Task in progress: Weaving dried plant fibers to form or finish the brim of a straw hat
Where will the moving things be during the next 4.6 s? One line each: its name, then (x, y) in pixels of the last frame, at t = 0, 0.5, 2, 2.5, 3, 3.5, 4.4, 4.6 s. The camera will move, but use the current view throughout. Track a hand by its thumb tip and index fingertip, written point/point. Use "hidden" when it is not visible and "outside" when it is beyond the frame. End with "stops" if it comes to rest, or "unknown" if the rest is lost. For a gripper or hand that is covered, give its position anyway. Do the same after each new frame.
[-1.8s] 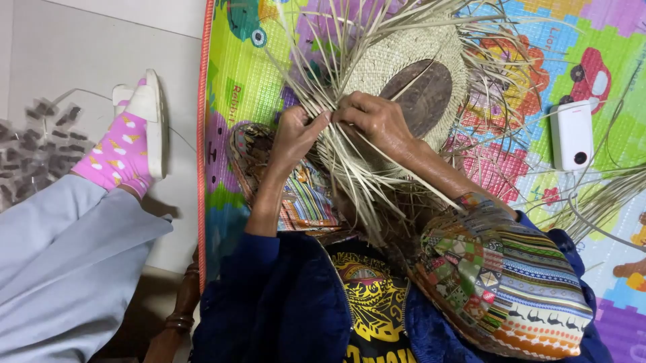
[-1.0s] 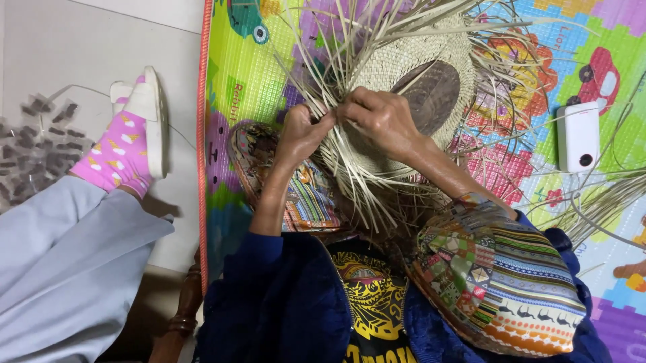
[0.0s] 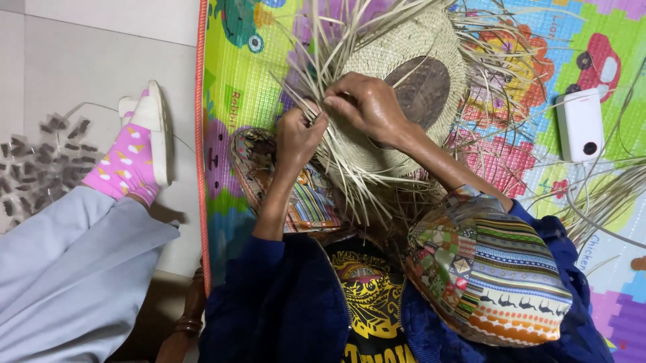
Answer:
left hand: (317, 110)/(309, 125) (327, 101)/(321, 110) (325, 117)/(324, 112) (325, 113)/(321, 117) (326, 109)/(316, 119) (325, 110)/(328, 119) (312, 104)/(316, 115) (308, 107)/(307, 111)
right hand: (331, 101)/(330, 97) (326, 107)/(330, 102) (333, 93)/(333, 69) (348, 155)/(351, 155) (330, 108)/(330, 102) (337, 106)/(340, 106) (346, 216)/(336, 209) (358, 207)/(335, 207)

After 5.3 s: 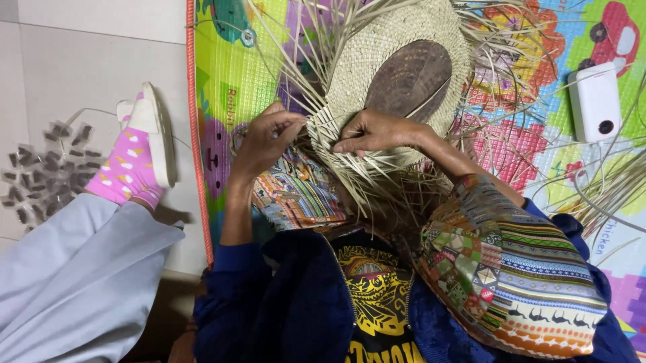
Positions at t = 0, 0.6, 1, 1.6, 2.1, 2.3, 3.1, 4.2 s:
left hand: (300, 126)/(307, 124) (313, 120)/(299, 118) (320, 108)/(312, 132) (319, 114)/(316, 119) (319, 115)/(321, 112) (318, 109)/(310, 103) (327, 90)/(308, 121) (325, 104)/(301, 110)
right hand: (337, 153)/(353, 159) (342, 153)/(349, 154) (353, 154)/(343, 139) (339, 111)/(325, 98) (330, 112)/(324, 104) (328, 110)/(330, 107) (326, 106)/(319, 98) (340, 119)/(342, 117)

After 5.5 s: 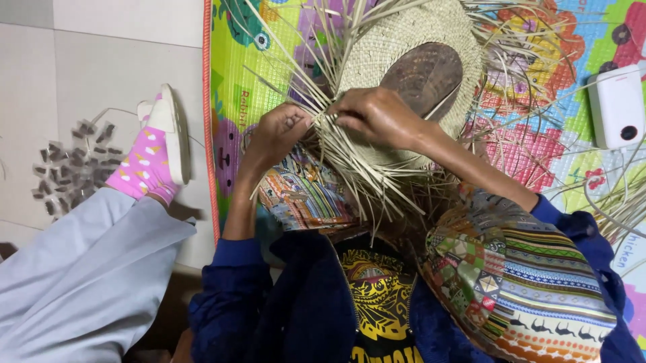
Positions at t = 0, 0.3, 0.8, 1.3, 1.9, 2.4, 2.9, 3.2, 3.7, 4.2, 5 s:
left hand: (309, 121)/(312, 124) (309, 127)/(313, 124) (312, 119)/(319, 129) (315, 121)/(317, 109) (316, 121)/(315, 116) (318, 123)/(318, 109) (317, 119)/(311, 113) (316, 120)/(311, 116) (314, 120)/(310, 111) (320, 124)/(315, 116) (318, 113)/(310, 105)
right hand: (339, 122)/(336, 116) (326, 112)/(327, 107) (327, 108)/(325, 106) (353, 124)/(355, 122) (318, 113)/(328, 112) (326, 107)/(334, 104) (343, 114)/(326, 112) (309, 120)/(324, 109) (331, 127)/(330, 126) (314, 105)/(315, 96) (333, 113)/(331, 114)

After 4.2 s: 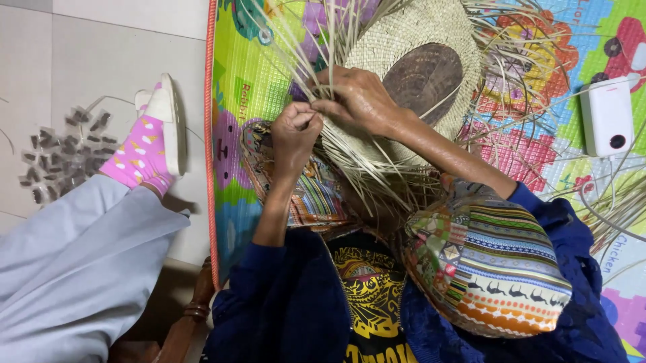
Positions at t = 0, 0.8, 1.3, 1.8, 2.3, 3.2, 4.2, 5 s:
left hand: (320, 120)/(316, 112) (319, 108)/(311, 100) (322, 109)/(308, 97) (322, 117)/(309, 103) (321, 116)/(321, 109) (316, 116)/(316, 122) (325, 109)/(324, 107) (327, 118)/(328, 120)
right hand: (315, 101)/(317, 93) (333, 109)/(332, 110) (338, 105)/(317, 109) (315, 102)/(323, 102) (329, 112)/(329, 117) (321, 95)/(317, 88) (333, 134)/(327, 129) (333, 95)/(323, 94)

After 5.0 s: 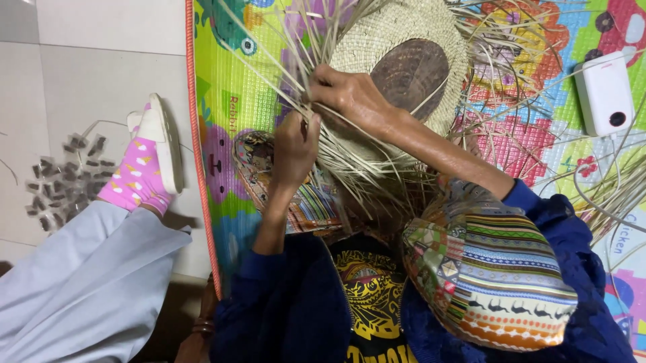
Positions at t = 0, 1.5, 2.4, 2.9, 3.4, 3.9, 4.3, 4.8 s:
partly woven straw hat: (398, 77) (395, 81) (393, 85) (392, 82) (396, 83) (395, 85) stops
left hand: (316, 119)/(317, 121) (318, 105)/(308, 125) (311, 99)/(301, 133) (313, 116)/(315, 115) (324, 116)/(320, 120) (317, 115)/(316, 115) (323, 110)/(313, 118) (307, 125)/(309, 125)
right hand: (320, 95)/(308, 95) (335, 124)/(338, 125) (337, 175)/(339, 167) (336, 147)/(338, 137) (333, 129)/(320, 111) (335, 122)/(320, 101) (328, 125)/(329, 117) (293, 178)/(280, 168)

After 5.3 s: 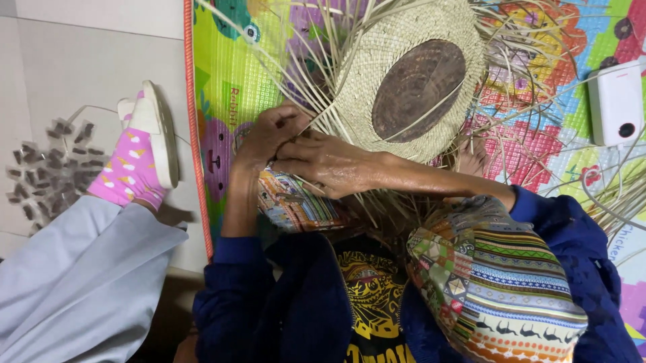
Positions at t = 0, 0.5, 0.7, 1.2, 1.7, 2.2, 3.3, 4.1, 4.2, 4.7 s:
left hand: (309, 117)/(309, 122) (305, 120)/(310, 123) (303, 118)/(308, 120) (311, 114)/(311, 132) (312, 114)/(315, 97) (310, 115)/(306, 109) (308, 114)/(305, 108) (314, 111)/(314, 108) (310, 111)/(306, 103) (312, 112)/(313, 113)
right hand: (301, 182)/(276, 165) (318, 109)/(307, 103) (319, 103)/(318, 103) (323, 95)/(319, 101) (339, 99)/(327, 100) (355, 96)/(331, 89) (320, 122)/(320, 122) (309, 109)/(309, 92) (310, 109)/(306, 90) (318, 118)/(321, 113)

